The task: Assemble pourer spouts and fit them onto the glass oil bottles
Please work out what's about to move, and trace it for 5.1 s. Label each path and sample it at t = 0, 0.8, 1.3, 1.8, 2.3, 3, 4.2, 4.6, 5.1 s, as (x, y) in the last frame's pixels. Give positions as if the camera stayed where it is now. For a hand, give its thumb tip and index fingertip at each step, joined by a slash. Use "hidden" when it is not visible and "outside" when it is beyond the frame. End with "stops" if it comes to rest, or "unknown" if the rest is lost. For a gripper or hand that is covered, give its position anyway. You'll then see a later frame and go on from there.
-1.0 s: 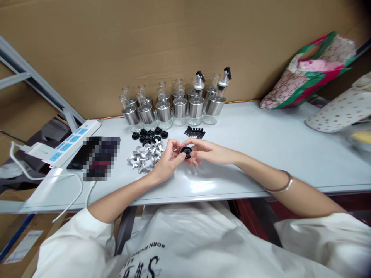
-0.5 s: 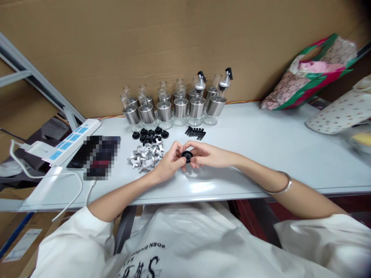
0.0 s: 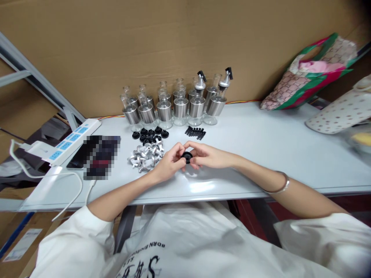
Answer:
silver pourer spout with black stopper: (187, 157) (188, 157) (187, 158) (187, 156) (186, 148) (186, 149) (187, 147) (189, 150) (190, 154)
left hand: (188, 160)/(180, 157) (188, 162)/(178, 158) (185, 164)/(176, 160) (185, 162)/(176, 160) (186, 153)/(181, 150) (187, 157)/(183, 147) (190, 158)/(191, 148) (191, 162)/(195, 154) (193, 166)/(196, 158)
right hand: (191, 162)/(183, 156) (192, 162)/(185, 157) (192, 163)/(185, 159) (193, 162)/(186, 157) (188, 149)/(184, 145) (189, 153)/(189, 146) (194, 138)/(194, 139) (189, 144)/(191, 148) (205, 129)/(204, 132)

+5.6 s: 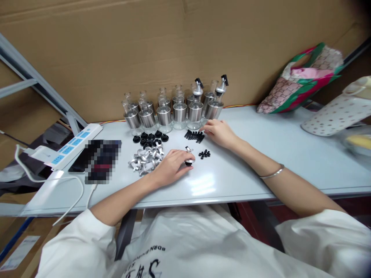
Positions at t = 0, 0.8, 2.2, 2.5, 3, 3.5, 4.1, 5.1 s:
silver pourer spout with black stopper: (188, 157) (179, 153) (182, 164) stops
black spout lever cap: (201, 138) (200, 139) (190, 159) (188, 159) (189, 159) stops
left hand: (191, 168)/(194, 161) (184, 157)/(180, 155) (187, 166)/(183, 164) (187, 166)/(182, 163) (194, 169)/(183, 165) stops
right hand: (206, 131)/(200, 132) (200, 133)/(198, 137) (195, 163)/(190, 160) (191, 161)/(188, 158) (191, 158)/(185, 156) (191, 157)/(183, 156) (191, 157)/(182, 158) (191, 162)/(191, 159)

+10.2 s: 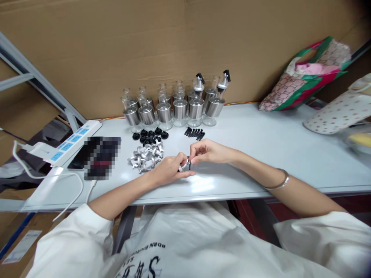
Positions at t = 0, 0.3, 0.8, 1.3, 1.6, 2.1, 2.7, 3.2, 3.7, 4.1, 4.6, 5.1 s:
silver pourer spout with black stopper: (183, 167) (182, 168) (183, 169) (183, 166) (184, 167) (183, 164) (182, 154) (182, 153) (182, 149) (184, 151) (187, 147) (187, 152)
black spout lever cap: (190, 164) (190, 166) (190, 166) (190, 160) (192, 162) (194, 161) (194, 156) (193, 151) (188, 146) (184, 142) hidden hidden
left hand: (195, 173)/(182, 166) (195, 174)/(182, 167) (193, 174)/(184, 168) (186, 167)/(184, 164) (187, 169)/(185, 166) (192, 172)/(182, 155) (186, 157)/(183, 151) (179, 154)/(183, 149) (186, 155)/(182, 146) (189, 159)/(183, 148) (184, 156)/(186, 145) (184, 159)/(187, 150)
right hand: (190, 164)/(193, 163) (191, 166)/(194, 164) (192, 168)/(195, 166) (191, 167)/(187, 159) (193, 168)/(190, 163) (194, 168)/(196, 161) (194, 163)/(197, 156) (192, 157)/(194, 150) (189, 149)/(188, 144) (187, 156)/(186, 149) (189, 153)/(188, 145) (191, 161)/(189, 151)

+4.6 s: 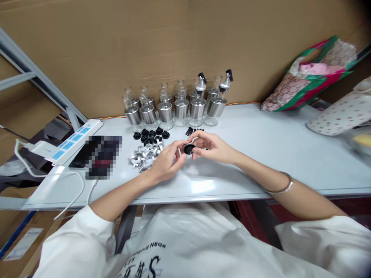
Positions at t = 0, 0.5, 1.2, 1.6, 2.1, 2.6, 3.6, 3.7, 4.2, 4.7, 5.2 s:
silver pourer spout with black stopper: (189, 148) (189, 152) (192, 150) (191, 145) (190, 147) (189, 147) (187, 155) (190, 157) (184, 116) (181, 82) (216, 85)
black spout lever cap: hidden hidden (184, 143) (180, 148) (179, 150) (177, 149) (181, 148) (183, 148) (182, 106) (181, 70) (215, 66)
glass oil bottle with steel sleeve: (181, 108) (181, 108) (181, 108) (181, 108) (181, 108) (181, 108) (181, 108) (181, 108) (181, 108) (179, 108) (193, 131)
left hand: (185, 156)/(188, 145) (186, 159)/(188, 150) (183, 152)/(187, 142) (187, 150)/(183, 151) (188, 153)/(178, 158) (185, 149)/(177, 160) (180, 146)/(176, 159) (180, 144)/(177, 161) (178, 147)/(181, 152) (183, 149)/(184, 153) (189, 164)/(192, 149)
right hand: (190, 153)/(190, 145) (192, 161)/(190, 152) (199, 159)/(196, 149) (198, 142)/(198, 144) (191, 145)/(196, 148) (192, 147)/(192, 149) (197, 157)/(197, 146) (199, 173)/(188, 154) (178, 126)/(175, 117) (179, 96)/(175, 79) (194, 104)/(215, 67)

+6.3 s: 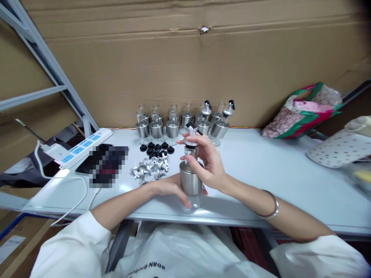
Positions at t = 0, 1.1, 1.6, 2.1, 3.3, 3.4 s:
silver pourer spout with black stopper: (191, 141) (195, 147) (203, 106) (188, 114) stops
black spout lever cap: (191, 127) (194, 136) (205, 94) (189, 107) stops
glass oil bottle with steel sleeve: (191, 180) (192, 182) (192, 130) (185, 131) stops
bare silver spout shell: hidden hidden hidden hidden (152, 148) (138, 149)
left hand: (192, 212)/(205, 194) (201, 210)/(201, 192) (202, 187)/(200, 181) (202, 184)/(200, 181) stops
right hand: (188, 158)/(185, 142) (186, 156)/(196, 152) (193, 111)/(206, 88) (184, 114)/(190, 98) (157, 149)/(155, 151) (142, 150)/(141, 150)

